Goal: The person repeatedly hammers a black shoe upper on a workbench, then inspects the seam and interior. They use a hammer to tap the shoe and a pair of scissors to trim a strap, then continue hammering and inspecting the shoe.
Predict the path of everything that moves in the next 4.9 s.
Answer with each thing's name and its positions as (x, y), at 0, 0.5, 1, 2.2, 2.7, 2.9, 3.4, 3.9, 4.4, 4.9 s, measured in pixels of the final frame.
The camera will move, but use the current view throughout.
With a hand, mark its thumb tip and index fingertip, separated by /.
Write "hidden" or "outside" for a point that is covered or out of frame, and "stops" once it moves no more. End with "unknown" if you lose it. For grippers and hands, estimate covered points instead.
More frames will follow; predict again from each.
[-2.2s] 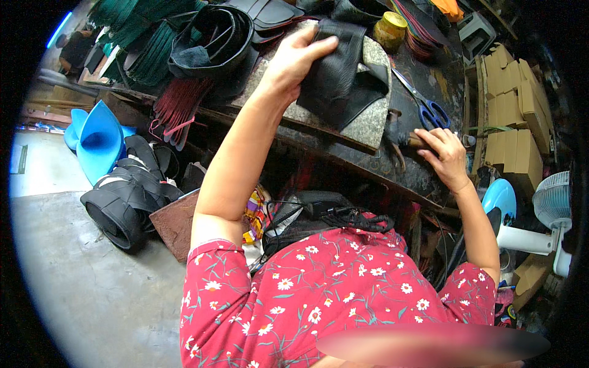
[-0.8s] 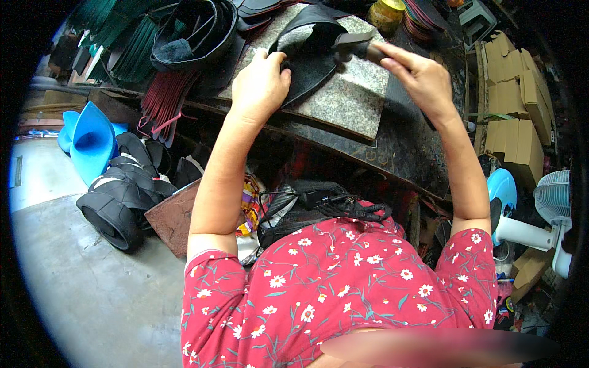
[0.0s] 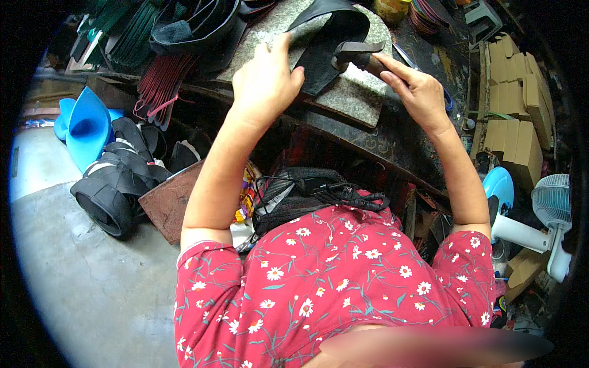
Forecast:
hammer with wooden handle: (366, 61) (387, 47) (367, 78) (412, 118) stops
black leather shoe upper: (327, 44) (341, 44) (344, 36) (227, 47) (206, 29) (208, 30) (204, 38) (198, 50) stops
left hand: (298, 68)/(289, 35) (314, 60)/(319, 30) (322, 55)/(311, 30) (182, 8)/outside outside (169, 3)/(159, 8) unknown
right hand: (385, 77)/(382, 57) (400, 71)/(398, 49) (387, 83)/(383, 61) (250, 2)/outside outside outside outside outside outside outside

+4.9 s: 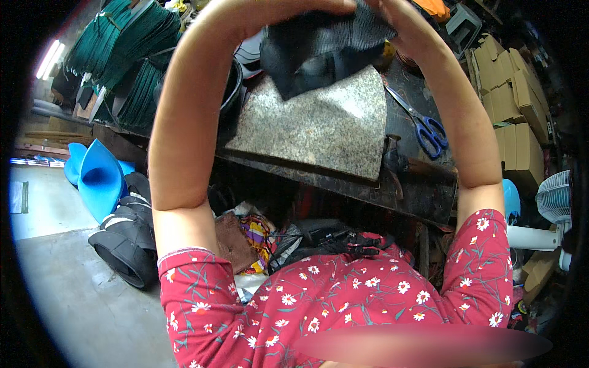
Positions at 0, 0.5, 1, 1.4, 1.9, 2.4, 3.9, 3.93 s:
hammer with wooden handle: (405, 164) (405, 164) (405, 164) (413, 133) (383, 98) (383, 105) (386, 105) (389, 99)
black leather shoe upper: (320, 51) (329, 75) (307, 97) (299, 100) (304, 93) (308, 101) (311, 107) (311, 107)
left hand: (339, 3)/(331, 6) (295, 93)/(303, 80) (333, 122)/(321, 109) (335, 118)/(336, 103) (332, 117)/(344, 107) (334, 127)/(343, 119) (325, 143)/(330, 136) (326, 143)/(330, 136)
right hand: outside (384, 67)/(377, 54) (408, 158)/(412, 140) (425, 142)/(425, 124) (395, 104)/(389, 87) (402, 102)/(395, 85) (395, 115)/(389, 98) (398, 113)/(392, 96)

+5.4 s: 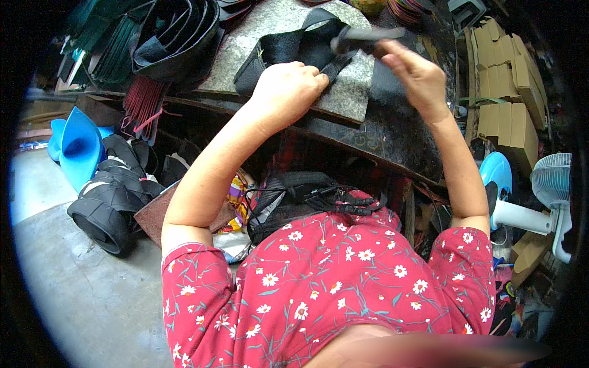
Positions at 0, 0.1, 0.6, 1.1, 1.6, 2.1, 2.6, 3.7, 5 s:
hammer with wooden handle: (374, 44) (373, 44) (368, 34) (364, 44) (384, 32) (365, 46) (370, 34) (369, 45) (370, 74)
black leather shoe upper: (296, 49) (298, 48) (298, 41) (304, 51) (307, 50) (317, 28) (313, 49) (321, 39) (323, 42)
left hand: (309, 90)/(322, 78) (307, 90)/(321, 79) (318, 77)/(321, 74) (313, 93)/(317, 85) (319, 92)/(320, 88) (333, 69)/(328, 65) (325, 101)/(322, 99) (331, 95)/(330, 92) (323, 98)/(334, 88)
right hand: (390, 52)/(384, 36) (385, 54)/(380, 37) (384, 50)/(380, 32) (380, 54)/(376, 37) (394, 51)/(387, 32) (376, 56)/(371, 38) (388, 47)/(382, 29) (381, 56)/(376, 38) (379, 81)/(373, 59)

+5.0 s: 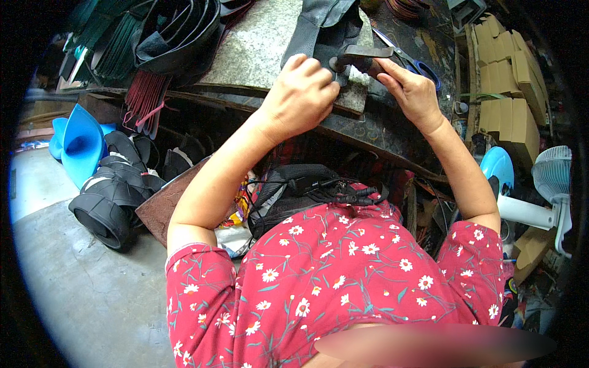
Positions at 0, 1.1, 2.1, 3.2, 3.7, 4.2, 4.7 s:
hammer with wooden handle: (368, 64) (371, 80) (381, 29) (419, 45) (426, 49) stops
black leather shoe upper: (322, 35) (327, 55) (330, 42) (322, 24) (333, 217) (337, 89) (330, 96)
left hand: (323, 90)/(333, 79) (337, 28)/(333, 24) (312, 18)/(313, 15) (346, 27)/(343, 25) (291, 187)/(315, 167) (313, 72)/(313, 56) (303, 75)/(320, 68)
right hand: (378, 72)/(372, 50) (381, 85)/(379, 66) (394, 44)/(391, 26) (426, 56)/(426, 41) (405, 217)/(395, 182) (355, 68)/(350, 53) (359, 70)/(351, 65)

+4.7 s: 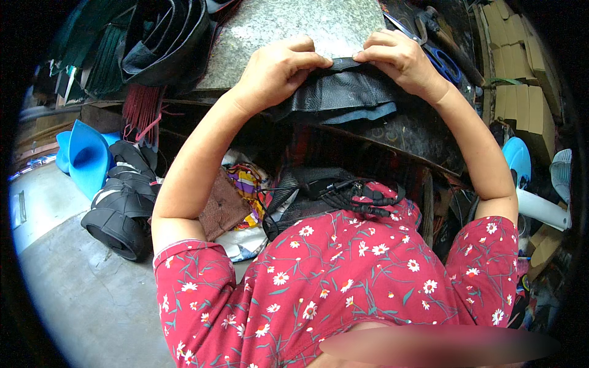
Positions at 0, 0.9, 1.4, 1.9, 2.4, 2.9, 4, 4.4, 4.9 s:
black leather shoe upper: (341, 92) (347, 92) (343, 88) (339, 98) (343, 100) (347, 92) (354, 50) (350, 30) (322, 31)
left hand: (308, 70)/(326, 61) (315, 73)/(329, 68) (320, 74)/(325, 54) (352, 68)/(355, 59) (244, 21)/(230, 43) (338, 74)/(331, 68) (326, 40)/(330, 24) (291, 20)/outside (286, 46)/(283, 57)
right hand: (370, 61)/(361, 56) (371, 62)/(356, 57) (360, 70)/(353, 50) (371, 88)/(355, 68) (373, 80)/(354, 56) (376, 68)/(375, 60) (379, 46)/(384, 39) outside/(379, 6) (284, 80)/(301, 57)

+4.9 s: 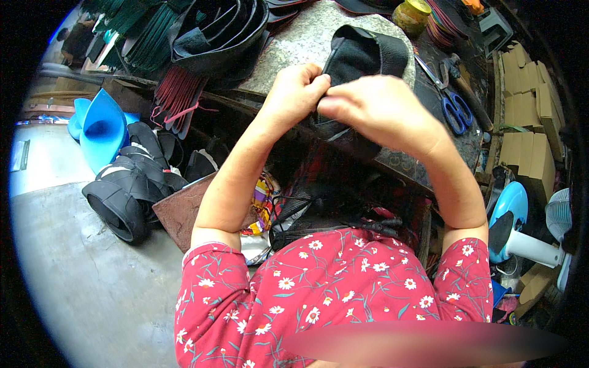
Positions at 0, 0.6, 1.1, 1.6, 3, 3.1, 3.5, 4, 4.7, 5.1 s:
black leather shoe upper: (361, 69) (361, 106) (374, 125) (380, 116) (385, 126) (384, 125) (377, 135) (384, 135) (386, 133) (389, 128)
left hand: (328, 75)/(321, 83) (338, 86)/(330, 94) (359, 118)/(360, 93) (370, 96)/(363, 85) (375, 100)/(367, 92) (375, 102)/(367, 94) (367, 111)/(362, 102) (369, 108)/(361, 99) (373, 108)/(371, 100) (386, 97)/(384, 86)
right hand: (327, 103)/(340, 87) (438, 94)/(408, 77) (406, 95)/(407, 79) (409, 98)/(405, 78) (439, 99)/(437, 84) (443, 100)/(439, 87) (431, 97)/(428, 80) (447, 94)/(432, 84) (442, 83)/(432, 78) (438, 84)/(431, 76)

